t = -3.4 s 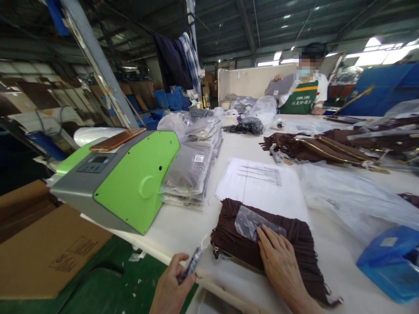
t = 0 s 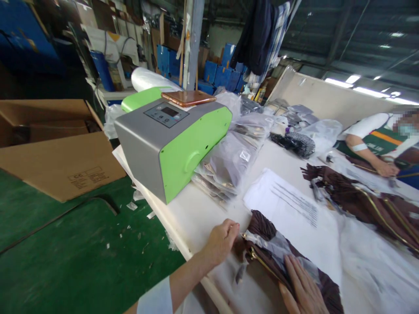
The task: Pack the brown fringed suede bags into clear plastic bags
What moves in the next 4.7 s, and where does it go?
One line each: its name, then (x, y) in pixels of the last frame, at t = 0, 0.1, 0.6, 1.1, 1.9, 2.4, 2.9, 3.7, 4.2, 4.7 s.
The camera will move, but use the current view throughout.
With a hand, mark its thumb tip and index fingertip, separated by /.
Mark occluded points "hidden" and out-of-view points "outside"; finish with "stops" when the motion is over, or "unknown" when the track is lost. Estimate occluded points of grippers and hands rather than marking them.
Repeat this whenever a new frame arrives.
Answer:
brown fringed suede bag: (288, 264) (290, 266) (287, 275) (285, 275) (291, 278) (285, 276) (277, 267) (267, 261) stops
left hand: (239, 225)/(241, 232) (239, 227)/(239, 222) (277, 278)/(273, 270) (276, 259)/(278, 262) (277, 229)/(265, 214) (282, 235)/(282, 236) (277, 243)/(279, 246) (275, 222)/(277, 216) (279, 217)/(278, 212) (285, 217)/(279, 218)

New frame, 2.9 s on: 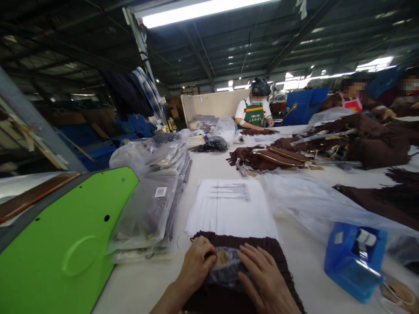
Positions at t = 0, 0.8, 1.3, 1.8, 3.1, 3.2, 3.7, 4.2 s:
left hand: (213, 256)/(216, 258) (219, 228)/(219, 220) (220, 220)/(219, 216) (223, 217)/(221, 221) (217, 216)/(216, 217) (214, 215)/(212, 216) (194, 212)/(199, 213) (195, 206)/(195, 212)
right hand: (244, 272)/(236, 253) (235, 217)/(237, 220) (236, 224)/(237, 222) (236, 213)/(237, 217) (240, 216)/(247, 221) (241, 216)/(248, 222) (274, 220)/(269, 223) (278, 226)/(280, 222)

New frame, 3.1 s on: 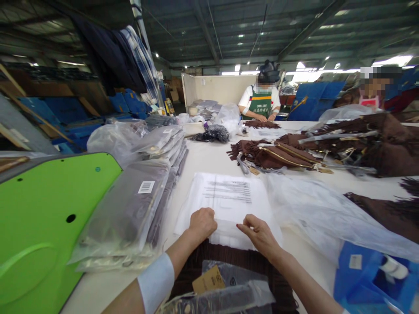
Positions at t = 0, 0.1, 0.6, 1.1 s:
left hand: (212, 219)/(210, 220) (208, 218)/(206, 219) (185, 215)/(191, 216) (186, 208)/(186, 214)
right hand: (239, 224)/(247, 231) (241, 224)/(249, 232) (279, 232)/(273, 235) (285, 242)/(286, 236)

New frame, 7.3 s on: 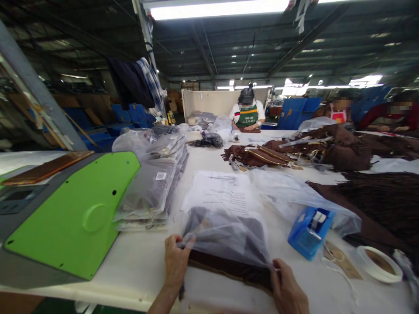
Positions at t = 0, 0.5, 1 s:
left hand: (192, 236)/(182, 240) (181, 261)/(178, 253) (214, 262)/(209, 258)

